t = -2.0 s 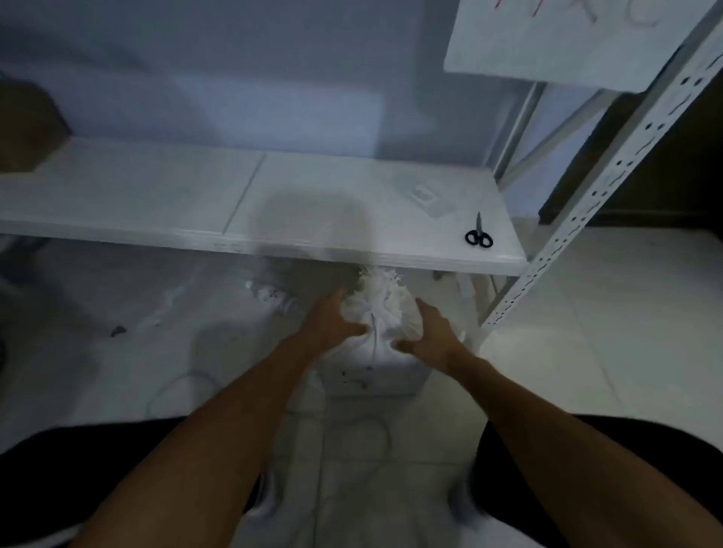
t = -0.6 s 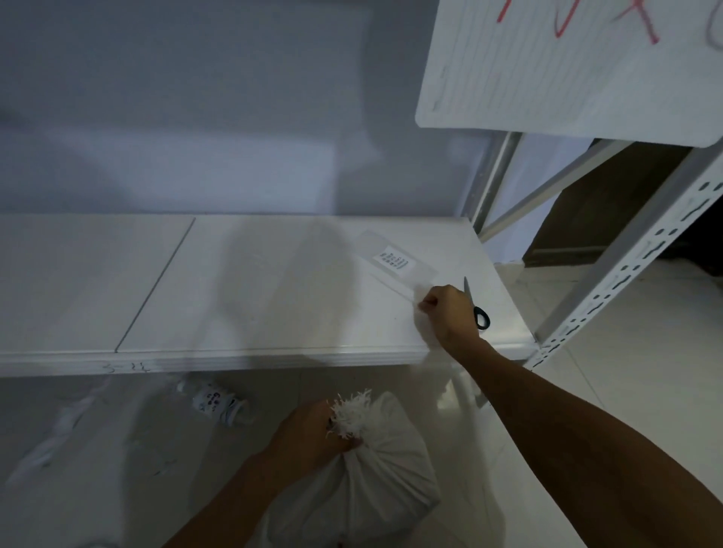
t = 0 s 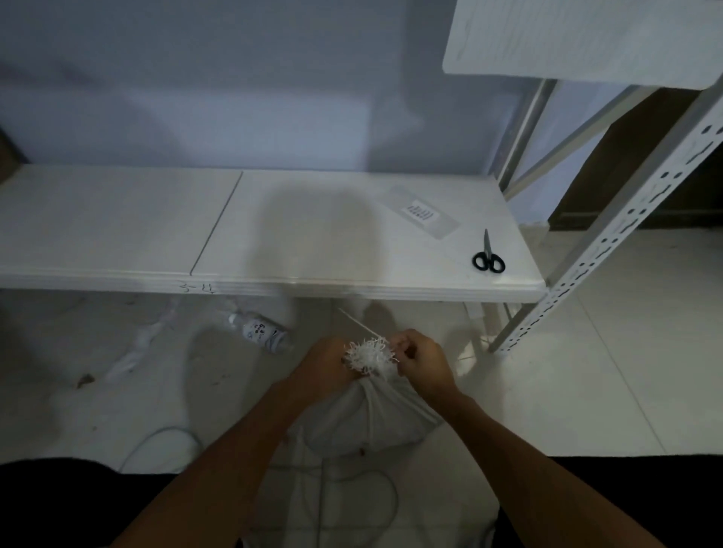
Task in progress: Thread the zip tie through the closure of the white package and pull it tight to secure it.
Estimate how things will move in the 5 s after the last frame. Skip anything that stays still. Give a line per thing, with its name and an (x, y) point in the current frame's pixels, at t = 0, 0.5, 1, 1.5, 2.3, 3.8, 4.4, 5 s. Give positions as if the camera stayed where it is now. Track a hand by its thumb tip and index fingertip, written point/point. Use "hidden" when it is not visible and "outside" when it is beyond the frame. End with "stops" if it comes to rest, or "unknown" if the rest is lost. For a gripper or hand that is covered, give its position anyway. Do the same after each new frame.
white woven sack package: (367, 407) (368, 399) (363, 393) (365, 390) (368, 402) (357, 396) stops
white zip tie: (364, 325) (377, 318) (378, 337) hidden hidden (343, 360) (342, 372) (337, 369)
left hand: (369, 366)/(352, 374) (334, 356)/(330, 323) (335, 345)/(347, 303) (330, 338)/(336, 301) (354, 362)/(344, 359) (336, 364)/(335, 371) (340, 374)/(334, 367) (344, 375)/(334, 369)
right hand: (394, 348)/(393, 351) (397, 341)/(396, 348) (387, 336)/(382, 342) (387, 333)/(382, 340) (371, 365)/(365, 369) (355, 378)/(349, 377) stops

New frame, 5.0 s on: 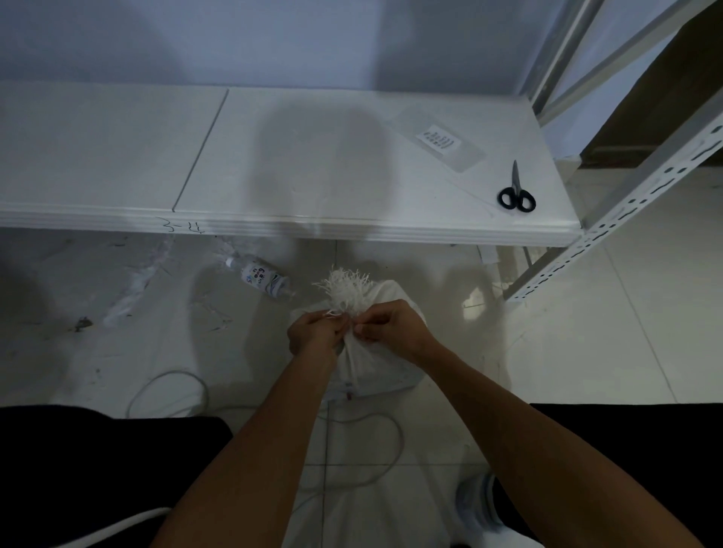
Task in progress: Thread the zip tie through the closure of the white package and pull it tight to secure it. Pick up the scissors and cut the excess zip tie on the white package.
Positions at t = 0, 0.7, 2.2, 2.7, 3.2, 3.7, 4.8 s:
white woven sack package: (364, 350) (362, 350) (363, 352) (366, 348) (377, 349) (383, 332) (368, 344)
white zip tie: (341, 316) (350, 318) (352, 319) (358, 322) (367, 313) (355, 313) (352, 318)
black-handled scissors: (516, 192) (516, 192) (516, 192) (516, 192) (516, 192) (515, 186) (390, 366)
left hand: (350, 322)/(338, 316) (355, 331)/(353, 323) (361, 326)/(355, 317) (346, 324)/(339, 307) (371, 323)/(363, 326) (355, 322)/(359, 319) (347, 325)/(355, 320)
right hand: (359, 330)/(357, 326) (358, 325)/(361, 327) (356, 327)/(366, 326) (379, 330)/(377, 335) (383, 301)/(380, 307) (501, 194)/(532, 198) (381, 361)/(385, 386)

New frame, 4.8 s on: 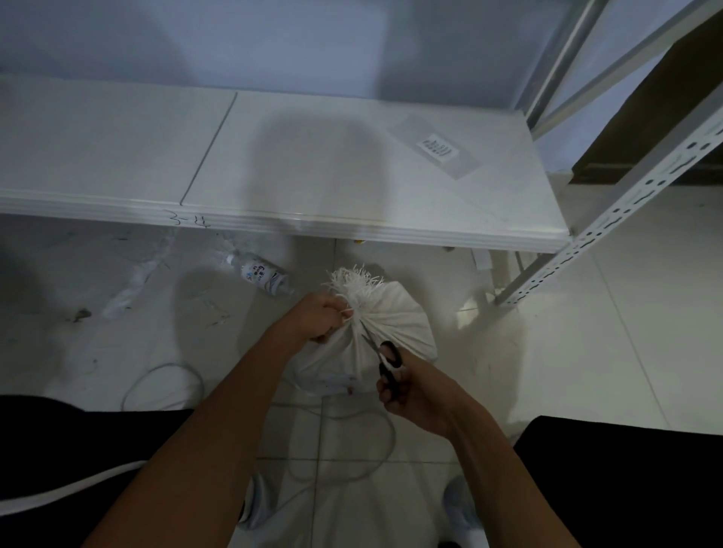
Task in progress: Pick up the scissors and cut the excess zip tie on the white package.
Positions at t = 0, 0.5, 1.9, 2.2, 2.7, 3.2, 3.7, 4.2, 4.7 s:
white woven sack package: (364, 339) (357, 340) (347, 330) (349, 329) (347, 333) stops
white zip tie: (349, 313) (347, 315) (330, 315) (333, 319) (329, 324) (326, 324) (329, 324) (288, 303) hidden
black-handled scissors: (384, 357) (386, 348) (354, 334) (352, 337) (357, 336) (349, 328) (348, 327) (384, 323) (531, 200)
left hand: (344, 320)/(352, 315) (349, 319)/(353, 316) (341, 338)/(338, 331) (347, 338)/(343, 334) (333, 338)/(336, 328) (329, 331)/(325, 328) (335, 341)/(337, 323) (289, 321)/(290, 312) (292, 183)/(294, 179)
right hand: (376, 352)/(379, 376) (385, 346)/(382, 370) (352, 329)/(350, 356) (337, 336)/(344, 360) (348, 341)/(365, 352) (340, 325)/(355, 345) (339, 333)/(358, 342) (380, 334)/(381, 355) (515, 208)/(535, 223)

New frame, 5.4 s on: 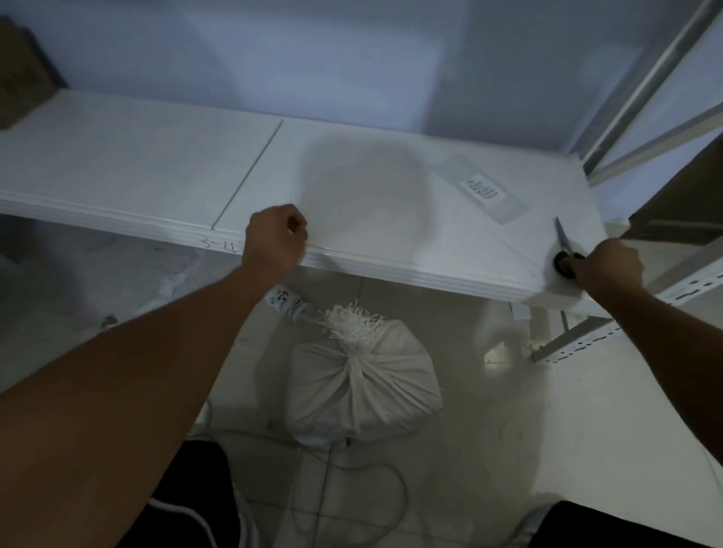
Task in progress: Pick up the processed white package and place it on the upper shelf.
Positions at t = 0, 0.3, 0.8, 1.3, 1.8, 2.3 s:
white woven sack package: (361, 381) (361, 381) (363, 380) (397, 361) (517, 175) (590, 132)
left hand: (298, 230)/(305, 231) (330, 391)/(299, 337) (320, 339)/(305, 362) (336, 310)/(328, 318) (406, 67)/(398, 104) outside/(444, 66)
right hand: (562, 264)/(595, 270) (561, 271)/(553, 292) (412, 352)/(412, 353) (462, 339)/(444, 330) (651, 122)/(606, 121) outside/(674, 54)

